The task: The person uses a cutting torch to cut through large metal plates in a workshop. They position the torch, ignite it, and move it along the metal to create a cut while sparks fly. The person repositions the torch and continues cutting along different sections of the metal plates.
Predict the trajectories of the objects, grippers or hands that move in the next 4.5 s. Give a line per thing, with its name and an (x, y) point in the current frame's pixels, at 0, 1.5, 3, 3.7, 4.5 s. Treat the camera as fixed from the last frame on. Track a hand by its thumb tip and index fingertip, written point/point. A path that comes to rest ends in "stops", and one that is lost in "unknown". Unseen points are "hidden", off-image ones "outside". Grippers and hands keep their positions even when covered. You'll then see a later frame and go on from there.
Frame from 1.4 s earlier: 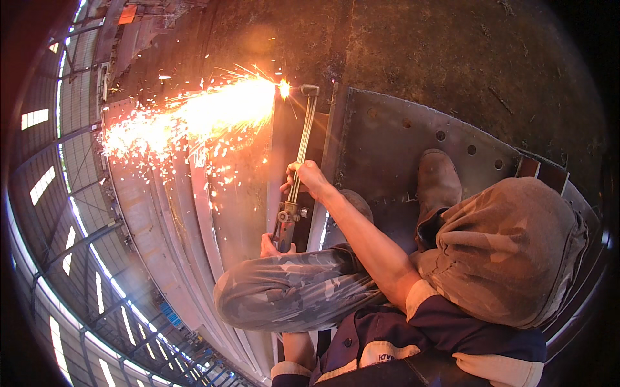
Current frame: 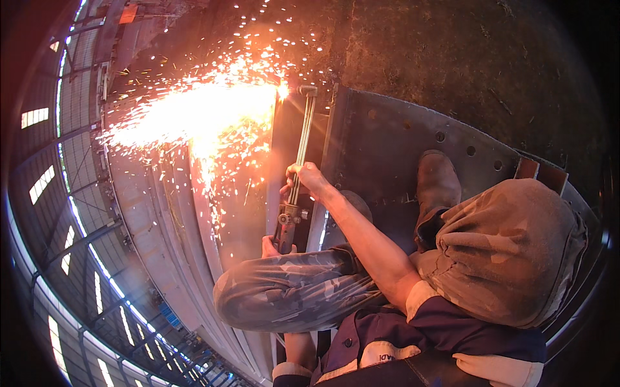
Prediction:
long metal cutting torch: (295, 182) (296, 182) (296, 164) (296, 172) (295, 171)
left hand: (294, 245)/(274, 239) (295, 245)/(275, 238) (284, 234)/(263, 224) (288, 245)/(267, 236) (287, 243)/(265, 233)
right hand: (289, 169)/(288, 177) (289, 169)/(288, 177) (297, 149)/(293, 158) (294, 166)/(293, 173) (295, 167)/(296, 173)

